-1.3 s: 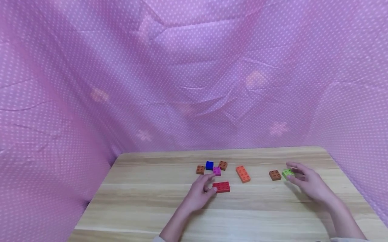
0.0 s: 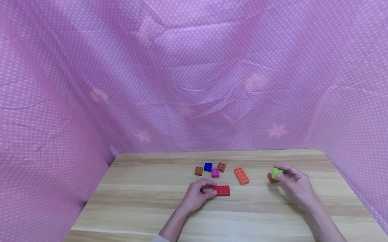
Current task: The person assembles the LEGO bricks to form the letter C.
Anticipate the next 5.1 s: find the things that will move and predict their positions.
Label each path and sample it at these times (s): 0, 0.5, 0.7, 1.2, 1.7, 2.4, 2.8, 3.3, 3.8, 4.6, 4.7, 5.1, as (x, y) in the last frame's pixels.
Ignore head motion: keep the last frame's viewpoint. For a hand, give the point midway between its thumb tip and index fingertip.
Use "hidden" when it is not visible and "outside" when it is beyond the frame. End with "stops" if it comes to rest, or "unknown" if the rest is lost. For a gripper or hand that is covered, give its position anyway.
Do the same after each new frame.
lime green square LEGO brick: (277, 173) (243, 183) (237, 186) (232, 187) stops
brown square LEGO brick: (199, 171) (199, 171) (199, 171) (199, 171) (199, 171) (199, 171) (199, 171) (199, 171) (199, 170) (212, 187) stops
left hand: (214, 189) (215, 189) (215, 189) (215, 189) (215, 190) (215, 189) (195, 169) (194, 166) (197, 169) (210, 188) stops
right hand: (272, 172) (238, 182) (232, 184) (226, 186) stops

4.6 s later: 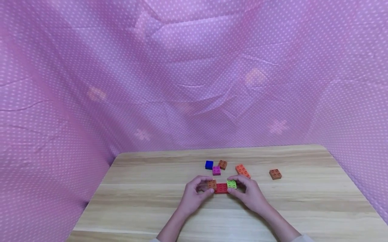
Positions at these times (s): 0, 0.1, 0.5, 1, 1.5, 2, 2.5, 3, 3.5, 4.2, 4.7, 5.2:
blue square LEGO brick: (209, 165) (209, 165) (209, 165) (209, 165) (209, 165) (209, 165) (209, 165) (209, 165) (208, 165) (211, 177) (213, 187) (212, 184)
left hand: (210, 185) (211, 185) (213, 185) (214, 184) (214, 184) (213, 182) (198, 164) (205, 162) (205, 163) (206, 176) (209, 186) (209, 183)

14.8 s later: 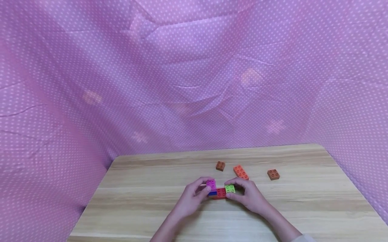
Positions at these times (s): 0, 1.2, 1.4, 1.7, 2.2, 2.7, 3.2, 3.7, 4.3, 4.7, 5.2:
magenta square LEGO brick: (212, 185) (212, 185) (211, 185) (211, 185) (211, 182) (213, 185) (214, 188) (214, 188) (214, 189) (217, 193) (216, 193)
brown square LEGO brick: (220, 166) (220, 166) (220, 166) (220, 166) (220, 166) (220, 166) (220, 166) (220, 167) (212, 171) (215, 184) (214, 185)
left hand: (210, 183) (211, 184) (211, 184) (211, 183) (211, 181) (210, 176) (211, 163) (217, 166) (210, 170) (214, 183) (213, 186)

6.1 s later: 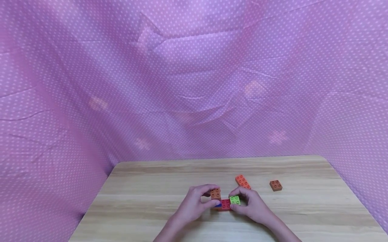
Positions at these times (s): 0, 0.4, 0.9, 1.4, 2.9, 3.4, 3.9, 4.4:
right hand: (227, 201) (227, 200) (227, 201) (228, 201) (228, 201) (228, 201) (228, 200) (240, 183)

